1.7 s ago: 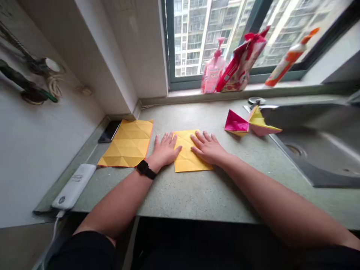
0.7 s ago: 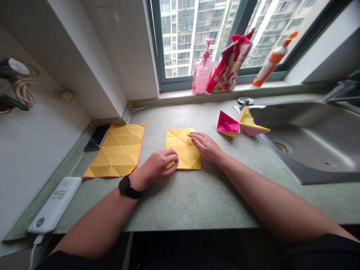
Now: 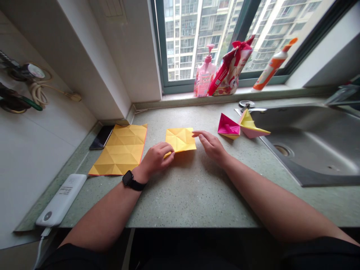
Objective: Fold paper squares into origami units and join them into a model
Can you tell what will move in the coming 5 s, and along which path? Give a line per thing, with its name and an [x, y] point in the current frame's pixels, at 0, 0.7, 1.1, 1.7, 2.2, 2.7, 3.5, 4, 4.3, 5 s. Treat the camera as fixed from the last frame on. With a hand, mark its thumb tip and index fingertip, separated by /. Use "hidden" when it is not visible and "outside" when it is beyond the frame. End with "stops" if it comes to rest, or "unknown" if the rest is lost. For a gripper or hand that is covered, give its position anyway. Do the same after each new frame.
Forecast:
creased yellow origami paper: [181, 140] [180, 145] [178, 147] [179, 147] [178, 142] [179, 143] [179, 146] [180, 146] [181, 150] [182, 149]
left hand: [173, 154]/[174, 158] [180, 168]/[178, 144] [164, 151]/[168, 152] [165, 155]/[170, 152] [164, 152]/[168, 149] [166, 151]/[163, 139] [175, 157]/[182, 154] [182, 167]/[186, 153] [179, 159]/[183, 150] [182, 158]/[183, 148]
right hand: [198, 135]/[191, 135] [190, 149]/[185, 149] [189, 152]/[183, 149] [193, 152]/[186, 152] [192, 149]/[187, 149] [194, 147]/[191, 132] [193, 148]/[187, 146] [188, 150]/[184, 148] [185, 154]/[181, 152] [185, 152]/[181, 143]

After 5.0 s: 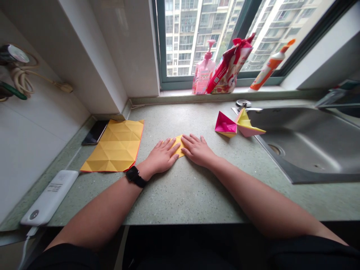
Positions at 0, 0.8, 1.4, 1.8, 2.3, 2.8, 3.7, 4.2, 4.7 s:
left hand: [178, 155]/[180, 145] [176, 159]/[187, 152] [186, 168]/[188, 154] [186, 167]/[188, 152] [170, 183]/[177, 163] [174, 154]/[176, 144] [178, 159]/[173, 143] [177, 159]/[172, 142] [165, 147]/[159, 135]
right hand: [182, 149]/[178, 140] [186, 147]/[183, 137] [195, 138]/[196, 128] [186, 145]/[185, 136] unknown

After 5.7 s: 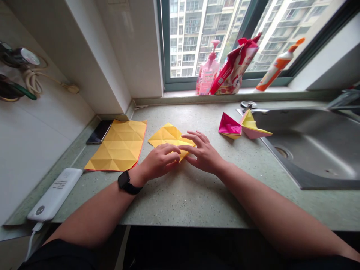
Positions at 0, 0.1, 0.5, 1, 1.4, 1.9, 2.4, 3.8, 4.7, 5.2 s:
left hand: [179, 160]/[178, 163] [179, 163]/[179, 162] [171, 158]/[171, 158] [171, 157]/[170, 159] [173, 159]/[172, 161] [175, 161]/[182, 154] [176, 161]/[179, 160] [175, 160]/[178, 153] stops
right hand: [185, 155]/[178, 150] [185, 155]/[181, 156] [190, 156]/[182, 157] [189, 156]/[181, 156] [186, 154]/[187, 158] [188, 151]/[184, 144] [187, 149]/[184, 152] [182, 159]/[177, 159] [181, 167]/[175, 165] [178, 169]/[172, 168]

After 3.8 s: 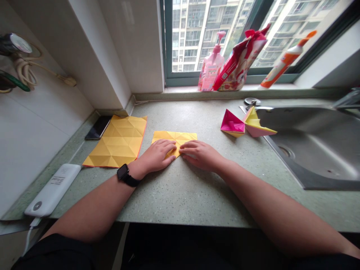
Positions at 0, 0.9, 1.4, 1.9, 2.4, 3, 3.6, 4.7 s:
left hand: [175, 157]/[178, 150] [174, 154]/[177, 150] [174, 155]/[177, 151] [175, 156]/[177, 150] [175, 159]/[177, 149] [175, 159]/[177, 148] [172, 162]/[176, 150] [171, 159]/[172, 160]
right hand: [183, 157]/[177, 156] [181, 164]/[176, 163] [179, 166]/[172, 165] [182, 159]/[177, 162] [196, 143]/[195, 148] [182, 157]/[177, 157] [192, 148]/[192, 149] [191, 147]/[190, 147]

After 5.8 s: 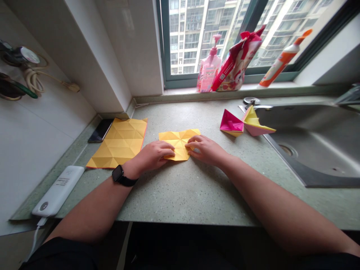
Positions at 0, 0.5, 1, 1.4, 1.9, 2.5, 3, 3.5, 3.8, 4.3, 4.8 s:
left hand: [170, 158]/[174, 159] [168, 156]/[173, 157] [173, 153]/[175, 142] [173, 153]/[175, 146] [178, 158]/[180, 151] [180, 160]/[181, 150] [181, 168]/[185, 164] stops
right hand: [189, 152]/[185, 150] [187, 157]/[181, 155] [186, 160]/[181, 157] [184, 160]/[176, 153] [182, 157]/[176, 155] [183, 158]/[178, 154] [186, 153]/[184, 153] stops

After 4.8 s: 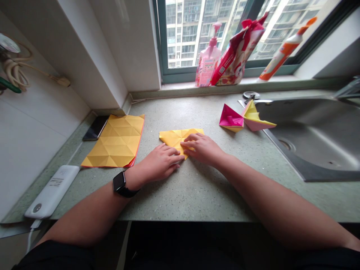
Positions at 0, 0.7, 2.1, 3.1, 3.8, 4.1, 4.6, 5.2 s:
creased yellow origami paper: [179, 140] [179, 140] [180, 139] [179, 141] [179, 138] [179, 140] [175, 148] [177, 151]
left hand: [179, 165]/[184, 162] [178, 164]/[184, 161] [176, 163]/[181, 155] [174, 160]/[178, 158] [178, 160]/[185, 155] [179, 160]/[182, 160] [169, 151]/[171, 147] [173, 153]/[177, 150]
right hand: [185, 151]/[180, 149] [185, 151]/[181, 149] [182, 153]/[181, 149] [184, 149]/[181, 149] [184, 150]/[180, 149] [186, 149]/[183, 147] [178, 166]/[174, 166] [186, 157]/[178, 149]

